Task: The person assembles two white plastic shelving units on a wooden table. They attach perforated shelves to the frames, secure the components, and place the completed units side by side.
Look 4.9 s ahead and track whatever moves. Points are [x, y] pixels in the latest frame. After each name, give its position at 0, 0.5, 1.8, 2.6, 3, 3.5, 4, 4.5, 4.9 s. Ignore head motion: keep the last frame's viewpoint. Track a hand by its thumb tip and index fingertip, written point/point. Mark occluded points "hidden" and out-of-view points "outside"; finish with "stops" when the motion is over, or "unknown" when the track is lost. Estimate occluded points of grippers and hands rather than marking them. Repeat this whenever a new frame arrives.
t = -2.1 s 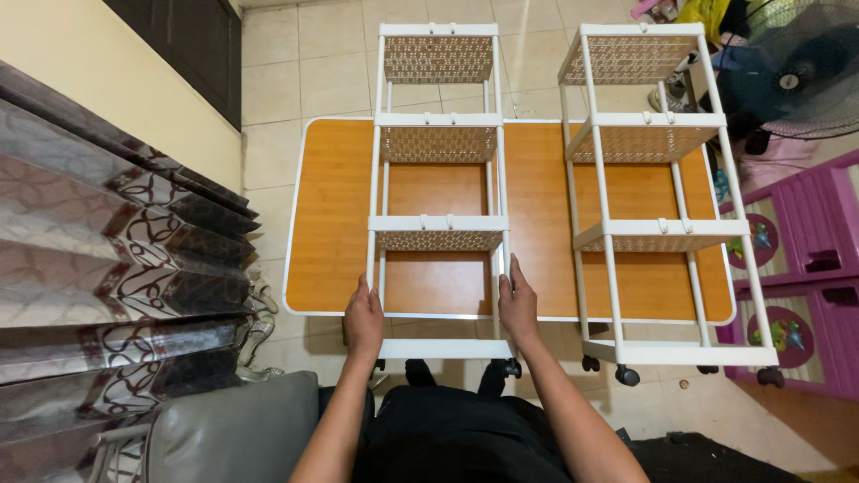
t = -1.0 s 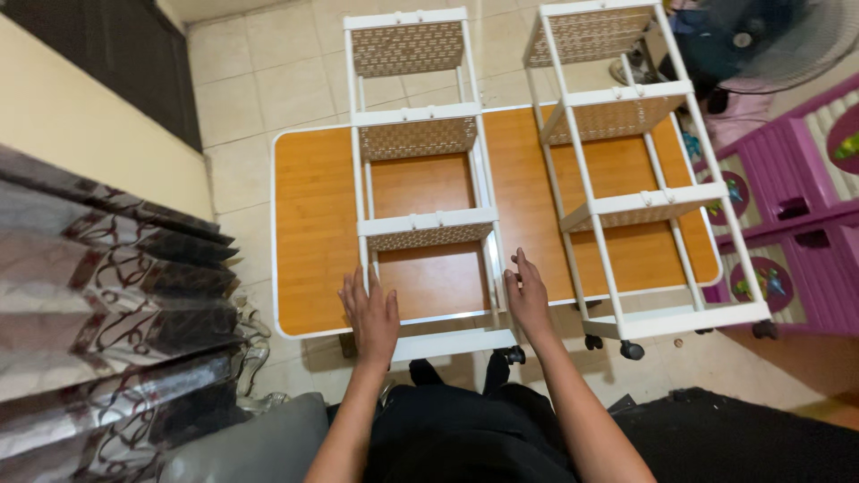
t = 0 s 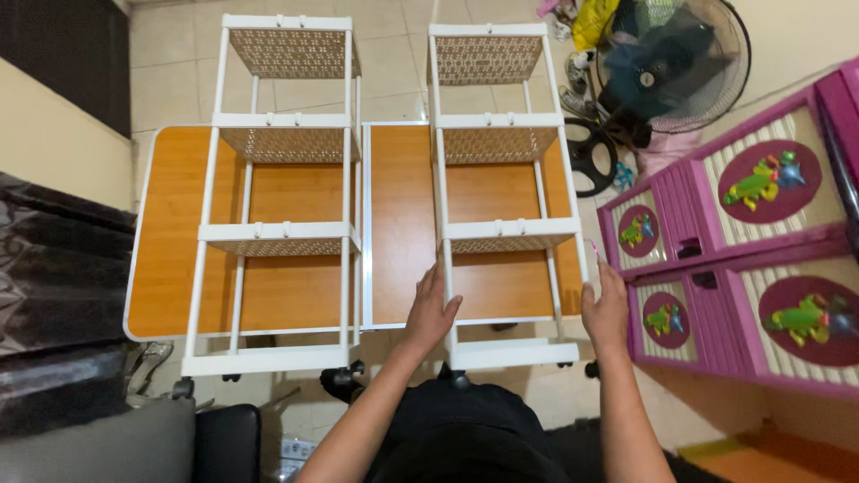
white plastic wheeled shelving unit: [502, 185] [513, 186] [464, 179] [461, 179] [448, 183] stops
left hand: [458, 300]/[437, 263] [461, 309]/[440, 271] [414, 299]/[395, 262] [416, 295]/[392, 263] [404, 293]/[388, 265] [337, 281]/[324, 256] [341, 271]/[316, 233] [355, 273]/[326, 234] [360, 274]/[329, 238]
right hand: [587, 284]/[601, 261] [582, 280]/[590, 259] [536, 271]/[543, 252] [534, 273]/[539, 253] [527, 272]/[538, 249] [451, 269]/[450, 241] [385, 260]/[398, 230] [369, 266]/[384, 236] [370, 270]/[381, 240]

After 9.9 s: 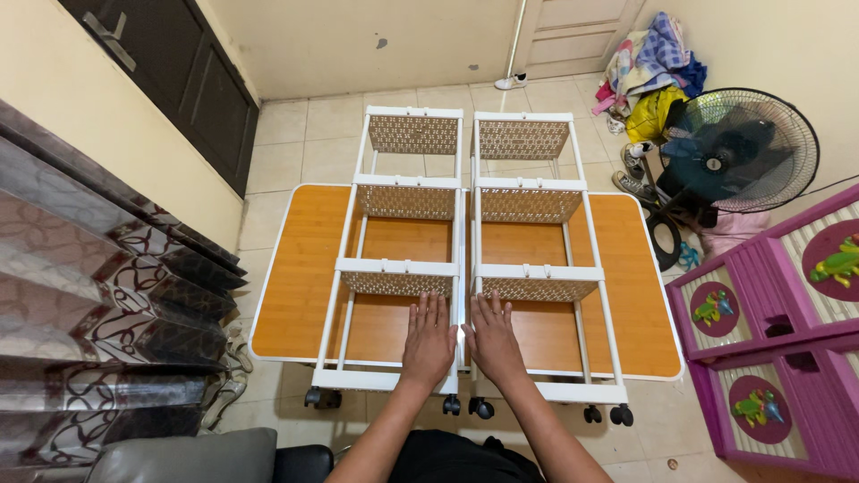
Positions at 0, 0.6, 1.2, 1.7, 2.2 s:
left hand: [455, 326]/[440, 296] [454, 325]/[439, 297] [454, 324]/[438, 297] [456, 324]/[441, 296] [442, 313]/[432, 283]
right hand: [464, 326]/[475, 300] [464, 328]/[475, 301] [464, 329]/[475, 301] [464, 328]/[475, 301] [482, 326]/[493, 296]

